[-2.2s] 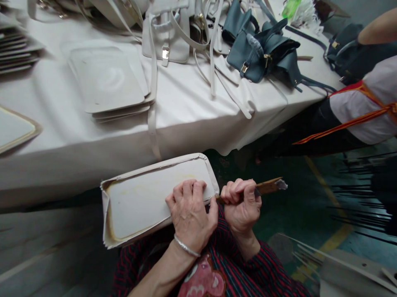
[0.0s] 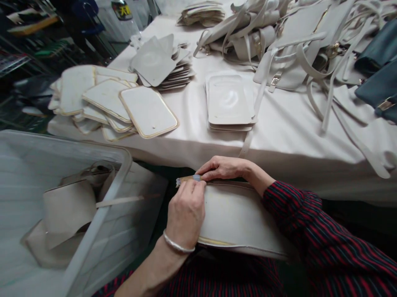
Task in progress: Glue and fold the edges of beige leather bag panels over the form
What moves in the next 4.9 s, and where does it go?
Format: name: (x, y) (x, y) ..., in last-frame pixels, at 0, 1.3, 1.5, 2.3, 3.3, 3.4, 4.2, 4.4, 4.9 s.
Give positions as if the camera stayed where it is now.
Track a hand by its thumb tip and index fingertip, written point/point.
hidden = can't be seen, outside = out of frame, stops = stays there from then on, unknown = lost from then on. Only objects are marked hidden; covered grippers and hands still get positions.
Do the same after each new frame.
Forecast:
wooden folding tool with grey tape: (192, 178) (256, 138) (248, 151) (240, 183) (200, 195) (203, 218) (205, 232) (210, 233) (211, 227)
beige leather bag body: (234, 216) (229, 214) (228, 215) (237, 219) (238, 227) (240, 224) (245, 219) (245, 220) (243, 215)
left hand: (201, 187)/(203, 185) (206, 180)/(207, 180) (206, 182)/(215, 180) (192, 205)/(194, 190) (193, 220)/(194, 211) (194, 219)/(195, 209) (195, 233)/(196, 223) (195, 233)/(197, 223) (196, 230)/(198, 221)
right hand: (203, 181)/(197, 183) (249, 134)/(246, 149) (242, 148)/(246, 161) (238, 196)/(233, 191) (207, 216)/(203, 211) (204, 242)/(204, 247) (201, 245)/(200, 260) (199, 238)/(199, 257) (199, 233)/(196, 251)

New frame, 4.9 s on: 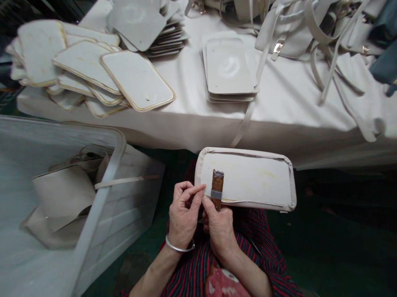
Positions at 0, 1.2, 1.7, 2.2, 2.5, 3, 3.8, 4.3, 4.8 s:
wooden folding tool with grey tape: (216, 192) (315, 209) (276, 218) (247, 200) (235, 204) (243, 160) (288, 129) (316, 140) (301, 149)
left hand: (202, 195)/(204, 188) (219, 201)/(205, 191) (215, 199)/(204, 192) (188, 198)/(193, 188) (199, 193)/(194, 185) (200, 190)/(202, 183) (222, 169)/(232, 155) unknown
right hand: (205, 197)/(204, 213) (284, 207)/(282, 216) (247, 203)/(241, 214) (224, 194)/(222, 206) (215, 198)/(213, 209) (222, 159)/(226, 177) (264, 120)/(266, 143) (312, 144)/(304, 151) (286, 163)/(286, 162)

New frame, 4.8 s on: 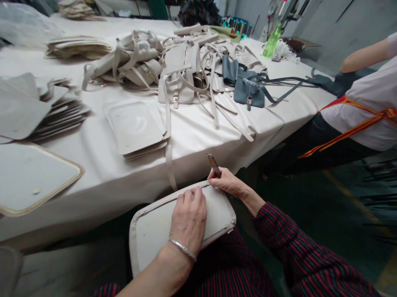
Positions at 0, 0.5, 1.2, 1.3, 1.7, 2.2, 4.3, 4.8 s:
wooden folding tool with grey tape: (215, 167) (244, 161) (205, 161) (205, 161) (278, 211) hidden (177, 116) (225, 183)
beige leather bag body: (181, 227) (184, 223) (182, 225) (181, 226) (182, 229) (182, 222) (169, 246) (169, 246)
beige base panel with oval patches: (136, 125) (136, 125) (136, 125) (136, 125) (136, 125) (136, 125) (143, 163) (179, 232)
left hand: (198, 202)/(202, 188) (204, 198)/(208, 183) (166, 217)/(171, 199) (168, 214)/(172, 199) (200, 239)/(173, 200) (203, 237)/(174, 199) (5, 206)/(42, 211) (131, 234)/(128, 220)
right hand: (210, 183)/(211, 181) (231, 161)/(237, 174) (190, 160)/(203, 174) (192, 165)/(205, 178) (261, 205)/(263, 222) unknown

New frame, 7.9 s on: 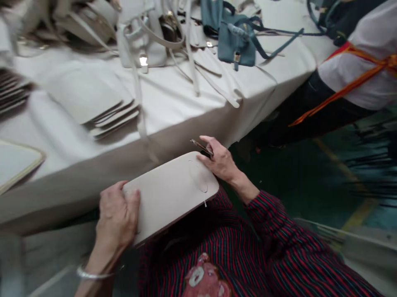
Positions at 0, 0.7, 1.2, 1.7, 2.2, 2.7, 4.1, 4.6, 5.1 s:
wooden folding tool with grey tape: (203, 148) (146, 204) (124, 185) (145, 191) (141, 184) (148, 189) (225, 167) (213, 145) (205, 150)
beige base panel with oval patches: (171, 194) (148, 206) (134, 215) (149, 206) (147, 208) (147, 203) (163, 185) (168, 181) (169, 185)
right hand: (195, 159)/(193, 145) (140, 199)/(140, 196) (99, 192)/(130, 205) (143, 198)/(134, 181) (138, 187)/(136, 180) (149, 186)/(133, 178) (209, 168)/(204, 163) (199, 153)/(197, 151) (196, 152)/(194, 156)

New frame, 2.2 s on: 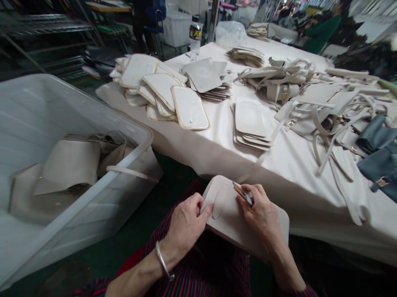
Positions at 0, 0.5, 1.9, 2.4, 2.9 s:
wooden folding tool with grey tape: (244, 196) (244, 203) (313, 264) (312, 230) (301, 225)
beige base panel with oval patches: (243, 218) (243, 214) (259, 215) (267, 218) (262, 219)
left hand: (215, 206)/(207, 215) (208, 202)/(200, 214) unknown
right hand: (242, 196)/(242, 189) (245, 201)/(241, 186) (295, 244)/(292, 234) (298, 224)/(291, 217) (294, 220)/(286, 219)

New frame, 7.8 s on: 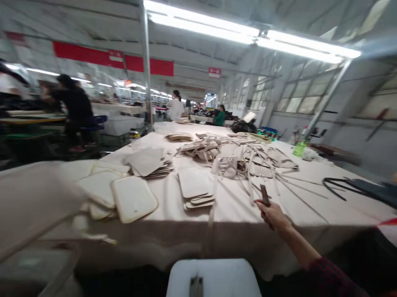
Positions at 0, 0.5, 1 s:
small beige handbag with gold clasp: (225, 167) (225, 167) (261, 167)

